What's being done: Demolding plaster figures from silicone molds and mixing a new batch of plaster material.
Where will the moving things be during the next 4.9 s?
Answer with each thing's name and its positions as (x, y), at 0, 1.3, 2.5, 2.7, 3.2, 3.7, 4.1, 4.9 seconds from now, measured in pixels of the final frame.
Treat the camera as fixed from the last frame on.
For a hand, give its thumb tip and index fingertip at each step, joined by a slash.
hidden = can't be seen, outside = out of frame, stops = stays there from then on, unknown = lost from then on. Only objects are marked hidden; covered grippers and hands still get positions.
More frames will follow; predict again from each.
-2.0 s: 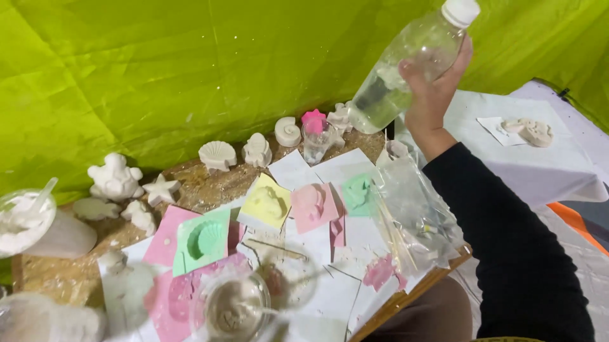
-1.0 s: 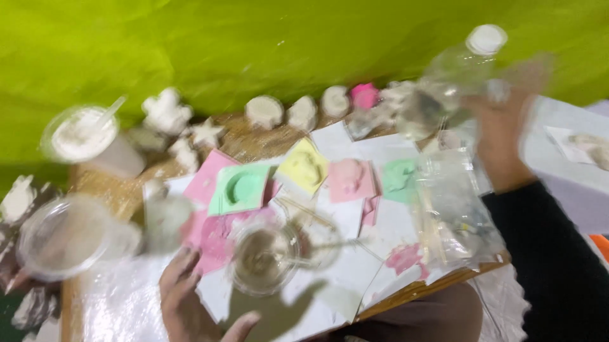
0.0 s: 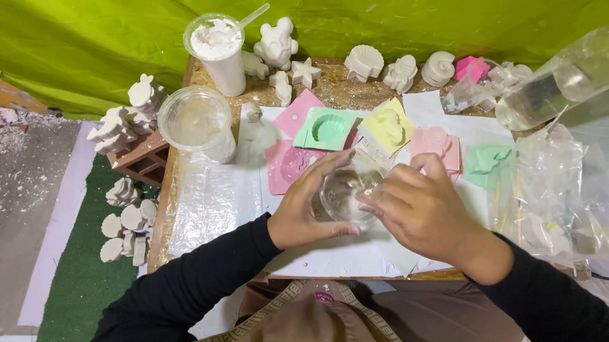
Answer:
clear plastic cup of wet plaster mix: (348, 195) (354, 201) (357, 201) (357, 204) (357, 203) (351, 193) (355, 178) (345, 171)
small clear plastic spoon: (360, 193) (365, 209) (370, 214) (370, 207) (362, 205) (363, 192) (362, 174) (360, 173)
left hand: (357, 233)/(346, 154) (361, 245)/(354, 171) (363, 246)/(356, 171) (364, 248)/(356, 174) (364, 246)/(354, 170) (358, 230)/(354, 154) (369, 218)/(368, 144) (360, 200)/(353, 133)
right hand: (365, 206)/(369, 201) (374, 215)/(376, 210) (379, 227)/(375, 221) (377, 214)/(374, 212) (379, 214)/(371, 212) (368, 193)/(365, 184) (362, 177)/(362, 177) (362, 181)/(369, 189)

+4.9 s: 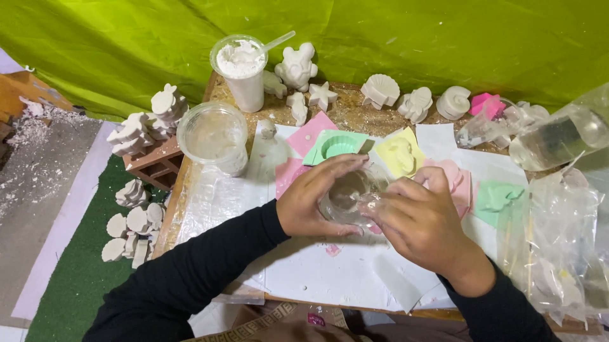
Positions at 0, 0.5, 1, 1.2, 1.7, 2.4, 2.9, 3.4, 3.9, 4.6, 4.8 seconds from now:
small clear plastic spoon: (366, 201) (368, 191) (369, 197) (362, 194) (361, 203) (373, 194) (363, 200) (362, 193) (364, 192) (361, 195) (374, 190)
right hand: (368, 211)/(375, 220) (368, 196)/(369, 194) (373, 202)/(360, 205) (361, 197)/(360, 204) (365, 209)/(372, 217) (370, 197)/(369, 199) (365, 213)/(368, 216) (361, 201)/(357, 203) (364, 200)/(358, 198) (363, 203)/(354, 199) (372, 199)/(363, 197)

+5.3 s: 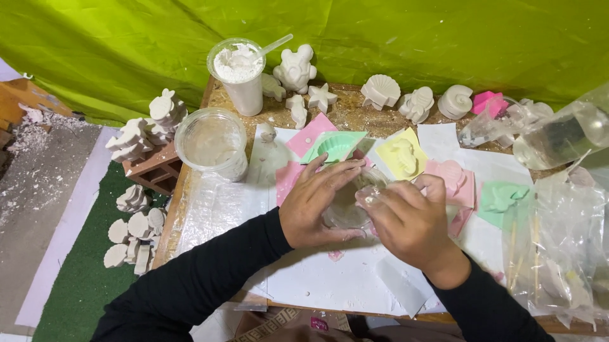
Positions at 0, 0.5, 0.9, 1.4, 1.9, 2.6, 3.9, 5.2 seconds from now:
small clear plastic spoon: (366, 199) (365, 205) (365, 197) (368, 195) (368, 201) (356, 211) (372, 200) (371, 208)
right hand: (369, 201)/(367, 204) (365, 211)/(358, 209) (364, 202)/(367, 206) (368, 200)/(370, 206) (361, 207)/(359, 208) (358, 217)/(360, 225) (370, 198)/(369, 197) (377, 217)/(381, 225)

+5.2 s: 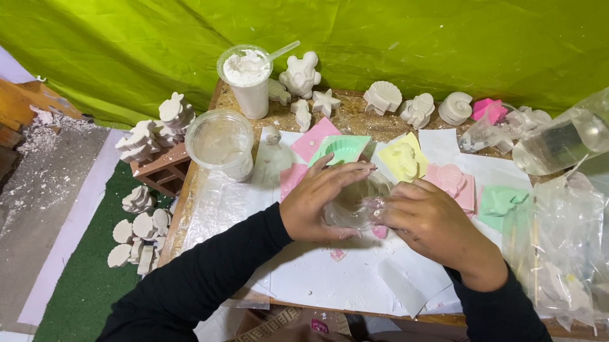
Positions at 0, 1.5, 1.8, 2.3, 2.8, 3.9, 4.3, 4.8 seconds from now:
small clear plastic spoon: (372, 207) (359, 210) (366, 207) (360, 214) (368, 208) (366, 205) (367, 206) (373, 196)
right hand: (379, 216)/(382, 224) (363, 214)/(364, 222) (369, 214)/(373, 221) (366, 218)/(371, 228) (369, 213)/(375, 222) (365, 213)/(369, 221) (364, 208)/(360, 206) (374, 201)/(362, 199)

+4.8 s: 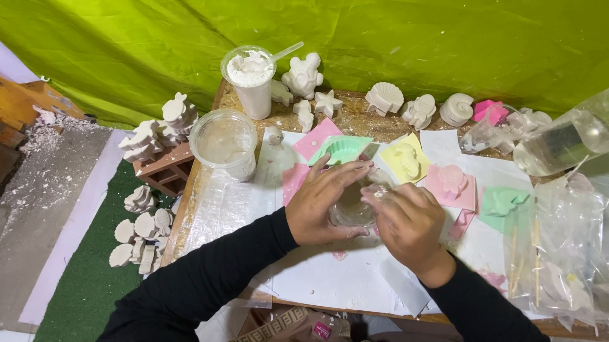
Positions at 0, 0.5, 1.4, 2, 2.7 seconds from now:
small clear plastic spoon: (376, 194) (364, 209) (384, 197) (371, 199) (373, 195)
right hand: (377, 199)/(365, 197) (367, 214)/(366, 222) (380, 204)/(371, 201) (372, 203)/(371, 208) (378, 202)/(366, 200)

